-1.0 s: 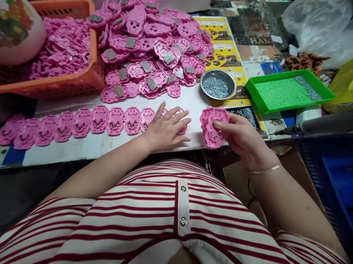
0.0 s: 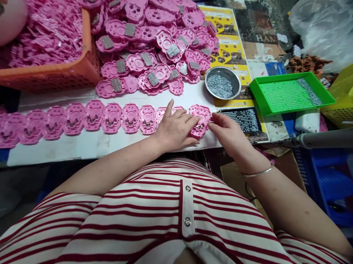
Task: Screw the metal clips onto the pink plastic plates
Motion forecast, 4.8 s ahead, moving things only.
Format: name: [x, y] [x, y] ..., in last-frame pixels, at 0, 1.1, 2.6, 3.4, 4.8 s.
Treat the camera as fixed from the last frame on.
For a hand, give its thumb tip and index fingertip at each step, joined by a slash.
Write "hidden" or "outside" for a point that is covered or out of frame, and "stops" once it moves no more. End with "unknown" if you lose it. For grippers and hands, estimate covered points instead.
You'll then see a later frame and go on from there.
stack of pink plastic plates: [200, 120] [186, 96] [202, 93] [178, 90] [159, 90]
left hand: [199, 138]/[200, 117] [193, 114]/[186, 94] [179, 77]/[182, 72] [178, 71]/[181, 70] [149, 83]/[159, 74]
right hand: [207, 121]/[206, 114] [195, 140]/[197, 125] [199, 99]/[209, 99] [179, 97]/[191, 94] [155, 92]/[173, 96]

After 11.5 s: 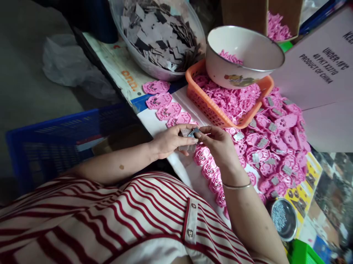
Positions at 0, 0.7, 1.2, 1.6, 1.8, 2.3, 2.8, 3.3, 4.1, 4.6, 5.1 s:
bunch of grey metal clips: [189, 139] [173, 131] [167, 128] [157, 128] [154, 127] [148, 121] [147, 118] [143, 110] [138, 112] [133, 109] [138, 111]
black square clip: hidden [188, 116] [185, 98] [157, 86] [156, 85] [150, 82] stops
grey square metal clip: hidden hidden hidden hidden hidden hidden [160, 112] [163, 127] [168, 145] stops
left hand: [196, 140]/[198, 126] [181, 124]/[183, 120] [175, 123]/[176, 118] [165, 121]/[166, 118] [163, 119]/[163, 117] [156, 113]/[158, 111] [154, 109]/[155, 106] [150, 102]/[149, 99] [143, 103]/[143, 99] [137, 100]/[136, 97] [143, 102]/[142, 98]
right hand: [195, 132]/[197, 130] [192, 114]/[191, 119] [187, 97]/[189, 103] [160, 80]/[163, 84] [157, 79]/[162, 83] [157, 77]/[161, 91] [155, 99]/[162, 106] [165, 143]/[163, 143] [168, 151]/[171, 147] [169, 145]/[171, 146] [165, 148]/[168, 142]

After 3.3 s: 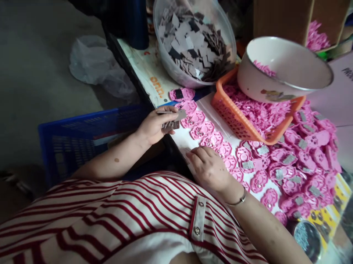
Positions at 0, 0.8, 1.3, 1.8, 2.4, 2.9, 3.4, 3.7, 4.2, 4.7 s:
bunch of grey metal clips: [171, 122] [166, 124] [161, 120] [165, 121] [162, 121] [166, 129] [174, 137] [178, 138] stops
grey square metal clip: [188, 139] [188, 156] [189, 155] [187, 154] [182, 111] [181, 110] stops
grey square metal clip: hidden hidden hidden hidden hidden hidden hidden hidden [201, 126] [199, 135]
left hand: [180, 116]/[177, 111] [172, 116]/[171, 111] [167, 113]/[165, 108] [171, 114]/[170, 110] [167, 113]/[165, 109] [177, 126]/[175, 121] [185, 131]/[184, 126] [189, 132]/[189, 127] [188, 127]/[187, 125] [188, 128]/[188, 126]
right hand: [190, 156]/[186, 155] [189, 162]/[191, 158] [191, 156]/[191, 157] [186, 159]/[188, 152] [180, 109]/[186, 110] [170, 123]/[167, 114] [196, 114]/[193, 121] [194, 126]/[198, 129] [206, 127]/[203, 125] [201, 138]/[203, 125]

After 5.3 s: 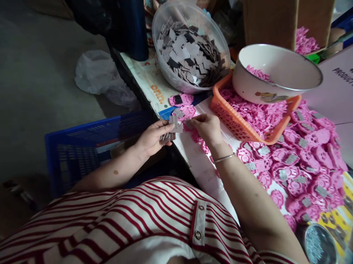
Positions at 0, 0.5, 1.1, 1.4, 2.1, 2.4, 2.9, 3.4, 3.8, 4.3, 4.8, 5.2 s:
bunch of grey metal clips: [168, 134] [172, 139] [173, 142] [175, 143] [183, 152] [185, 158] [191, 165] [190, 163] [193, 165] [192, 168] [195, 171] [196, 171]
grey square metal clip: hidden hidden hidden hidden hidden [201, 152] [205, 161] [208, 147] stops
grey square metal clip: hidden hidden hidden hidden hidden hidden hidden hidden [205, 158] [222, 161] [208, 159] [219, 153]
left hand: [176, 125]/[174, 124] [182, 132]/[180, 129] [183, 135]/[180, 131] [185, 135]/[181, 132] [193, 145]/[192, 139] [199, 149]/[198, 147] [206, 160]/[201, 155] [202, 157]/[198, 151] [206, 159]/[203, 154] [206, 164]/[205, 157] [212, 164]/[204, 162] [213, 166]/[202, 161]
right hand: [190, 119]/[190, 121] [178, 120]/[182, 126] [201, 131]/[200, 130] [198, 128]/[199, 132] [209, 141]/[207, 140] [208, 158]/[204, 156] [210, 163]/[208, 161] [215, 148]/[213, 148] [211, 160]/[206, 161] [227, 160]/[225, 158] [210, 169]/[209, 169] [227, 160]/[221, 160]

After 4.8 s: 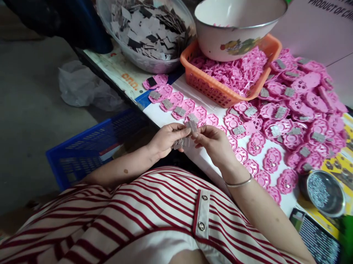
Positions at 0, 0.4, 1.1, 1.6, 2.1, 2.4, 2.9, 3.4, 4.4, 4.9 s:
bunch of grey metal clips: [181, 140] [181, 140] [182, 140] [186, 150] [188, 161] [189, 158] [192, 154] [196, 156] [200, 160] [206, 166]
grey square metal clip: [194, 128] [203, 120] [204, 126] stops
grey square metal clip: hidden hidden hidden [199, 137] [204, 151] [218, 141] [214, 139] stops
grey square metal clip: hidden hidden hidden hidden hidden hidden hidden [205, 148] [224, 155] [223, 162]
left hand: [194, 128]/[190, 131] [195, 129]/[188, 131] [196, 130]/[189, 132] [202, 138]/[199, 137] [206, 151]/[202, 151] [203, 149]/[202, 146] [202, 148]/[200, 141] [206, 153]/[209, 140] [210, 157]/[211, 145] [217, 165]/[218, 155]
right hand: [189, 131]/[194, 136] [207, 120]/[205, 124] [205, 122]/[204, 124] [203, 139]/[200, 137] [205, 149]/[204, 145] [224, 139]/[221, 139] [218, 139]/[218, 143] [213, 148]/[207, 154] [228, 162]/[223, 158] [230, 162]/[221, 162]

